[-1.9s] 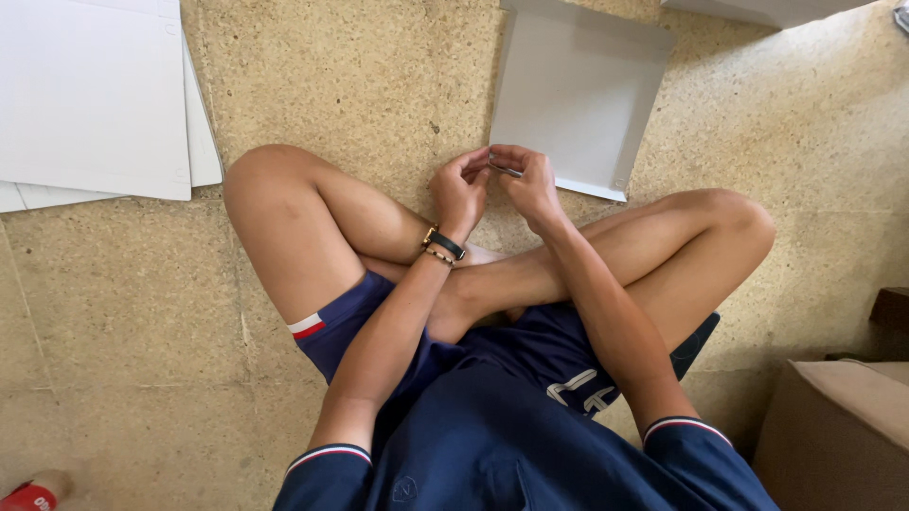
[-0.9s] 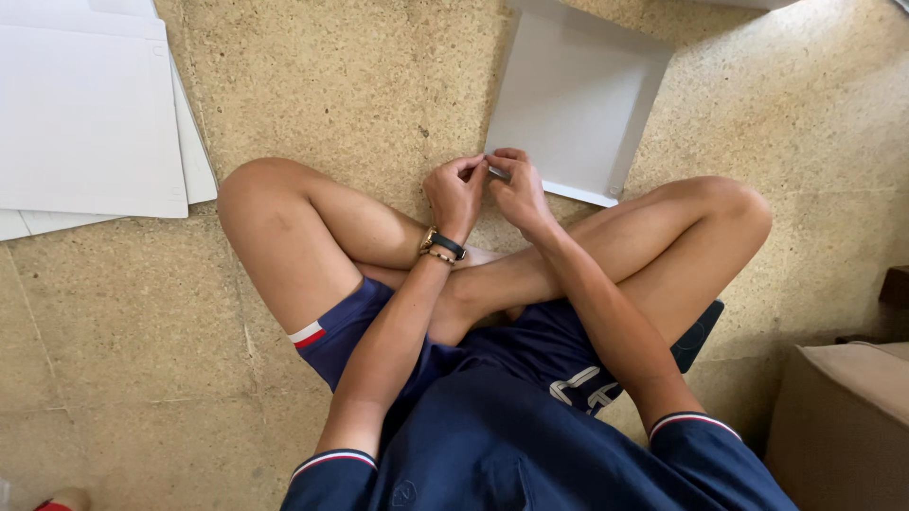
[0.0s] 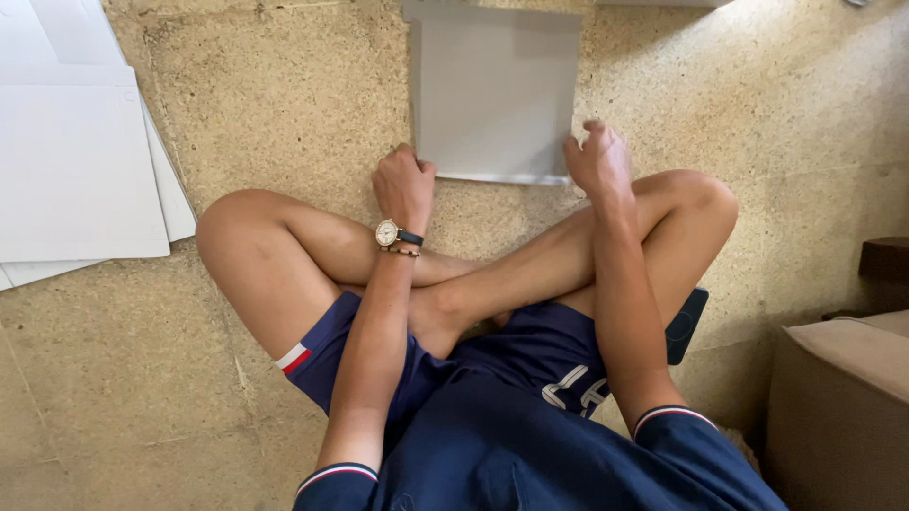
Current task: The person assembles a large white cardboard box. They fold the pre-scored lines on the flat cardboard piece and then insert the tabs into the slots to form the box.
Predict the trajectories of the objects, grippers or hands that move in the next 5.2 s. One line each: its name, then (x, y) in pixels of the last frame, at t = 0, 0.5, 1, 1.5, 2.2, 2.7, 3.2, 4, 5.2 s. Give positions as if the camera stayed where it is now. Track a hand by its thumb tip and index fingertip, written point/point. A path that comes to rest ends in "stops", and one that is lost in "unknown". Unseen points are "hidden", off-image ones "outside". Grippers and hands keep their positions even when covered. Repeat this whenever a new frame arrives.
grey and white cardboard box blank: (496, 95) (472, 122) (445, 92) (427, 89) (464, 94) (480, 92) (488, 87) (489, 81) (393, 121)
left hand: (418, 166)/(414, 166) (463, 190)/(442, 160) (486, 197)/(480, 192) (460, 191)/(455, 192) (456, 202)/(448, 207) (447, 181)/(442, 183) (447, 174)/(444, 179) (463, 167)/(457, 169) (473, 186)/(470, 195)
right hand: (567, 141)/(581, 131) (555, 135)/(555, 147) outside (597, 251)/(601, 266) (469, 178)/(482, 173) (468, 186)/(467, 188) (474, 179)/(469, 185) (514, 177)/(524, 151) (493, 175)/(500, 167)

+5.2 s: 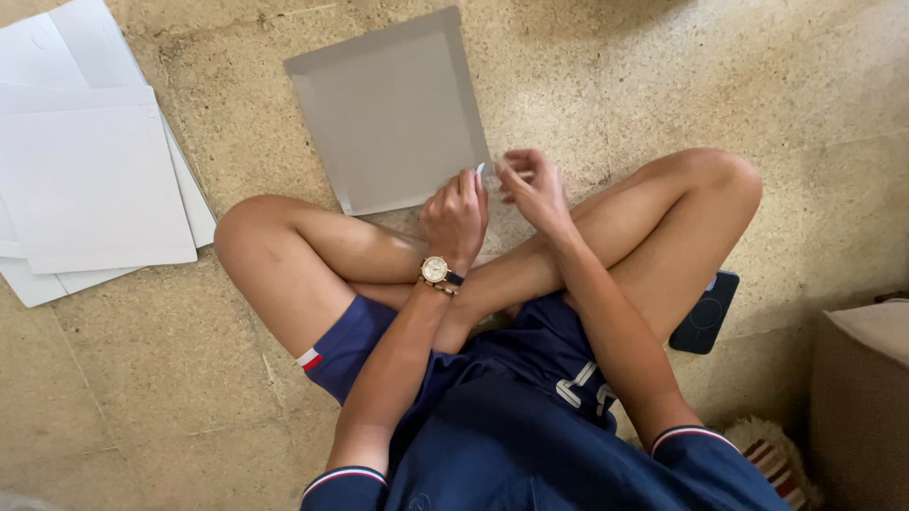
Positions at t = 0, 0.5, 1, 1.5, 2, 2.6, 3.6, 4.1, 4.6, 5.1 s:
grey and white cardboard box blank: (391, 116) (386, 118) (395, 116) (401, 111) (391, 118) (383, 120) (415, 99) (411, 95) (409, 94) (396, 90)
left hand: (474, 176)/(473, 186) (468, 183)/(465, 183) (477, 187)/(482, 190) (482, 198)/(485, 211) (475, 224)/(484, 214) (479, 244)/(475, 198) (481, 195)/(474, 195) (477, 189)/(478, 183) (471, 176)/(465, 182) (455, 160)/(456, 158)
right hand: (496, 164)/(506, 155) (478, 157)/(487, 132) (478, 157)/(490, 141) (484, 150)/(488, 127) (481, 141)/(479, 122) (465, 148)/(471, 125) (482, 169)/(490, 159) (480, 159)/(488, 154) (479, 162)/(483, 155) (471, 167)/(477, 146)

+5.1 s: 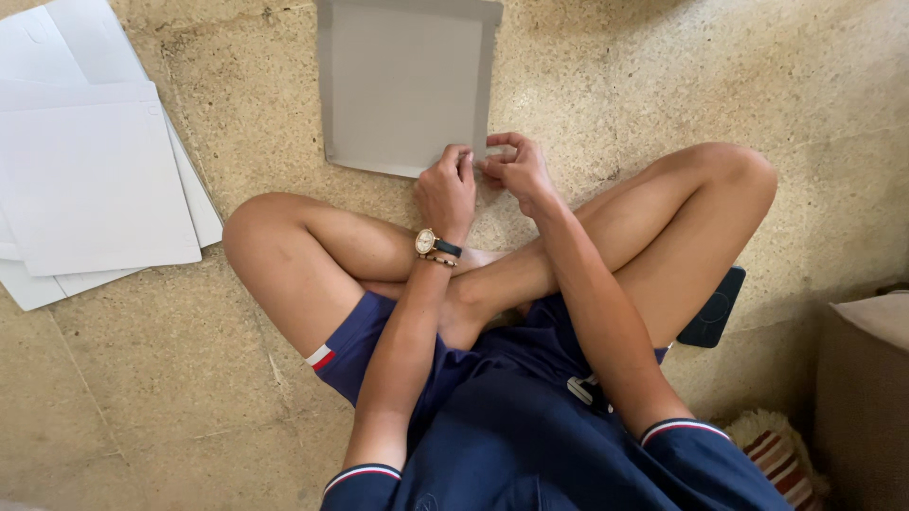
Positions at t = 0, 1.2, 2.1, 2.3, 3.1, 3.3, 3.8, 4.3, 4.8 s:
grey and white cardboard box blank: (406, 85) (365, 103) (368, 104) (369, 103) (371, 87) (370, 86) (369, 85) (353, 82) (354, 88)
left hand: (467, 156)/(468, 154) (449, 163)/(443, 157) (456, 176)/(446, 165) (457, 171)/(448, 173) (458, 170)/(457, 143) (456, 167)/(457, 140) (460, 154)/(459, 133) (459, 159)/(452, 135) (453, 159)/(443, 141)
right hand: (482, 163)/(486, 141) (464, 164)/(462, 139) (467, 156)/(471, 135) (470, 158)/(472, 138) (466, 156)/(470, 130) (462, 154)/(467, 127) (460, 148)/(466, 121) stops

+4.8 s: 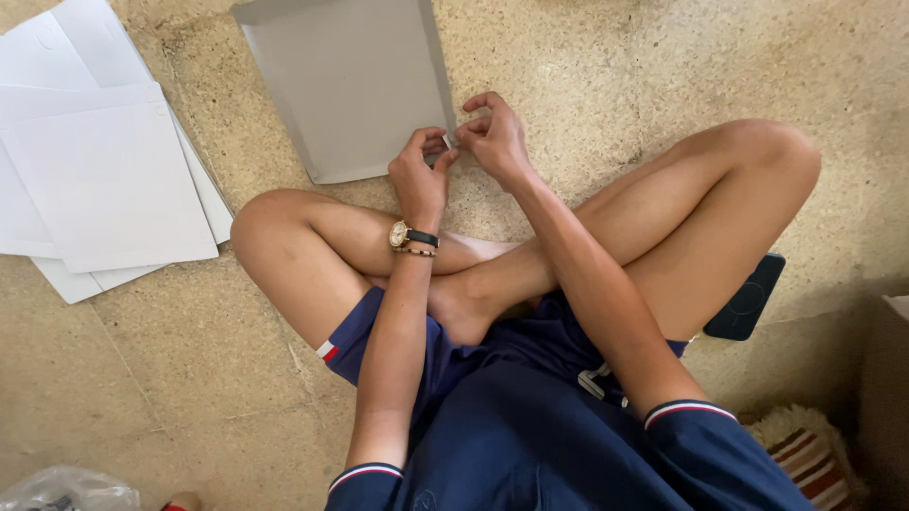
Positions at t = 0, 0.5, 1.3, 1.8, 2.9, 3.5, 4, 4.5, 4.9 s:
grey and white cardboard box blank: (349, 82) (349, 83) (339, 82) (342, 87) (348, 89) (339, 89) (344, 85) (424, 67) (463, 59)
left hand: (457, 151)/(445, 133) (452, 142)/(445, 122) (454, 145)/(444, 123) (454, 143)/(441, 134) (447, 139)/(452, 132) (446, 137)/(450, 125) (445, 134)/(452, 123) (448, 165)/(449, 164) (445, 164)/(446, 169)
right hand: (459, 136)/(464, 110) (456, 130)/(465, 112) (457, 130)/(462, 110) (455, 131)/(462, 113) (458, 128)/(471, 109) (463, 140)/(461, 107) (472, 158)/(465, 104) (491, 161)/(470, 142) (469, 149)/(473, 149)

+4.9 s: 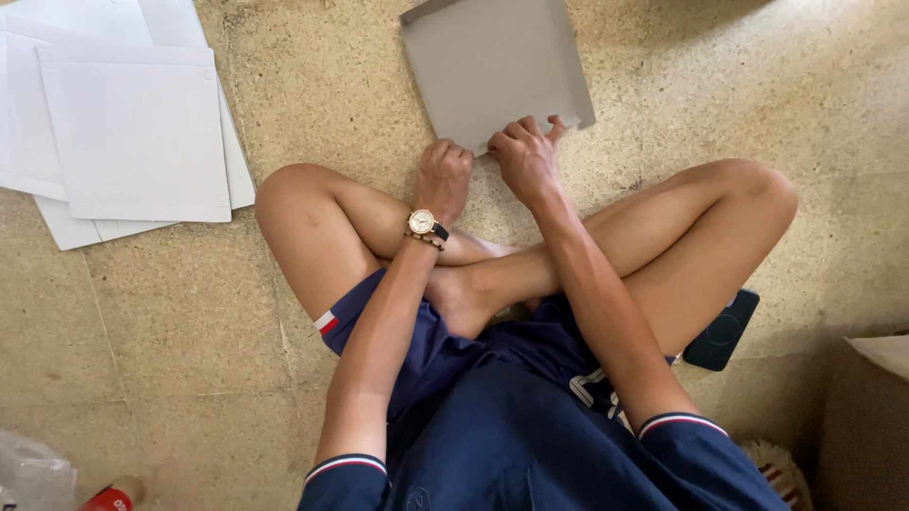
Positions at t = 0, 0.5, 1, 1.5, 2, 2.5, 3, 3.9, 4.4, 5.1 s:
grey and white cardboard box blank: (497, 68) (505, 72) (475, 77) (471, 75) (474, 81) (482, 81) (471, 80) (474, 71) (494, 67) (486, 70)
left hand: (465, 160)/(465, 166) (455, 155)/(462, 156) (498, 181)/(504, 154) (495, 165)/(498, 173) (505, 169)/(503, 179) (515, 174)/(508, 172) (508, 191)/(514, 184) (502, 160)/(500, 147) (485, 171)/(492, 178) (491, 170)/(493, 177)
right hand: (490, 149)/(493, 149) (490, 157)/(492, 157) (586, 165)/(585, 148) (545, 152)/(554, 142) (524, 163)/(535, 147) (536, 159)/(542, 146) (526, 163)/(534, 135) (503, 169)/(518, 116) (582, 50)/(598, 43) (577, 46)/(589, 56)

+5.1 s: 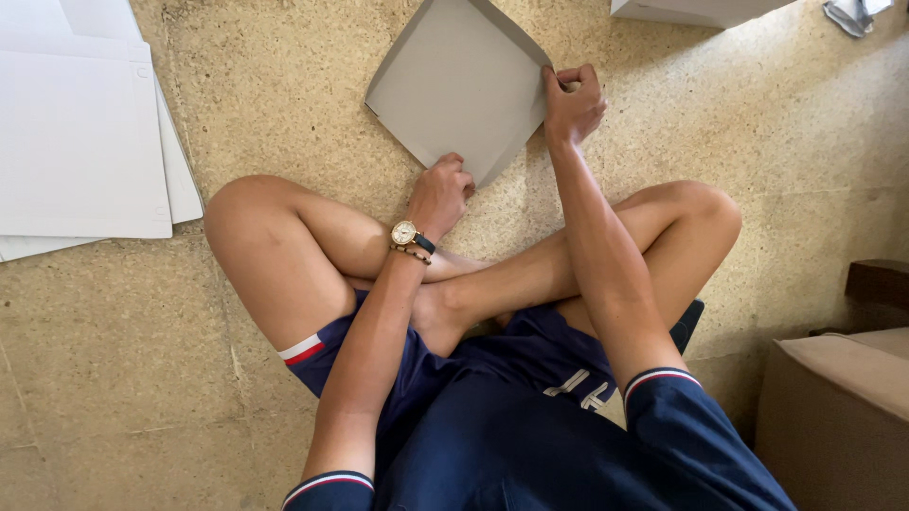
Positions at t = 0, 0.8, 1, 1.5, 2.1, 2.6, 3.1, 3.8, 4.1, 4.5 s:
grey and white cardboard box blank: (460, 88) (463, 89) (463, 89) (462, 88) (448, 91) (441, 94) (449, 86) (483, 69) (469, 67) (461, 71)
left hand: (465, 188)/(467, 195) (473, 191)/(470, 191) (474, 191)/(471, 192) (474, 189)/(471, 191) (498, 182)/(475, 160) (478, 158)/(472, 167) (452, 144)/(450, 137) (461, 173)/(450, 146) (450, 144)/(440, 147) (446, 147)/(437, 150)
right hand: (549, 70)/(561, 80) (561, 75)/(564, 74) (558, 68)/(564, 77) (559, 78)/(554, 71) (541, 112)/(544, 112) (514, 160)/(521, 153) (515, 158)/(523, 145) (555, 147)/(566, 135) (549, 131)/(554, 128) (533, 122)/(556, 113)

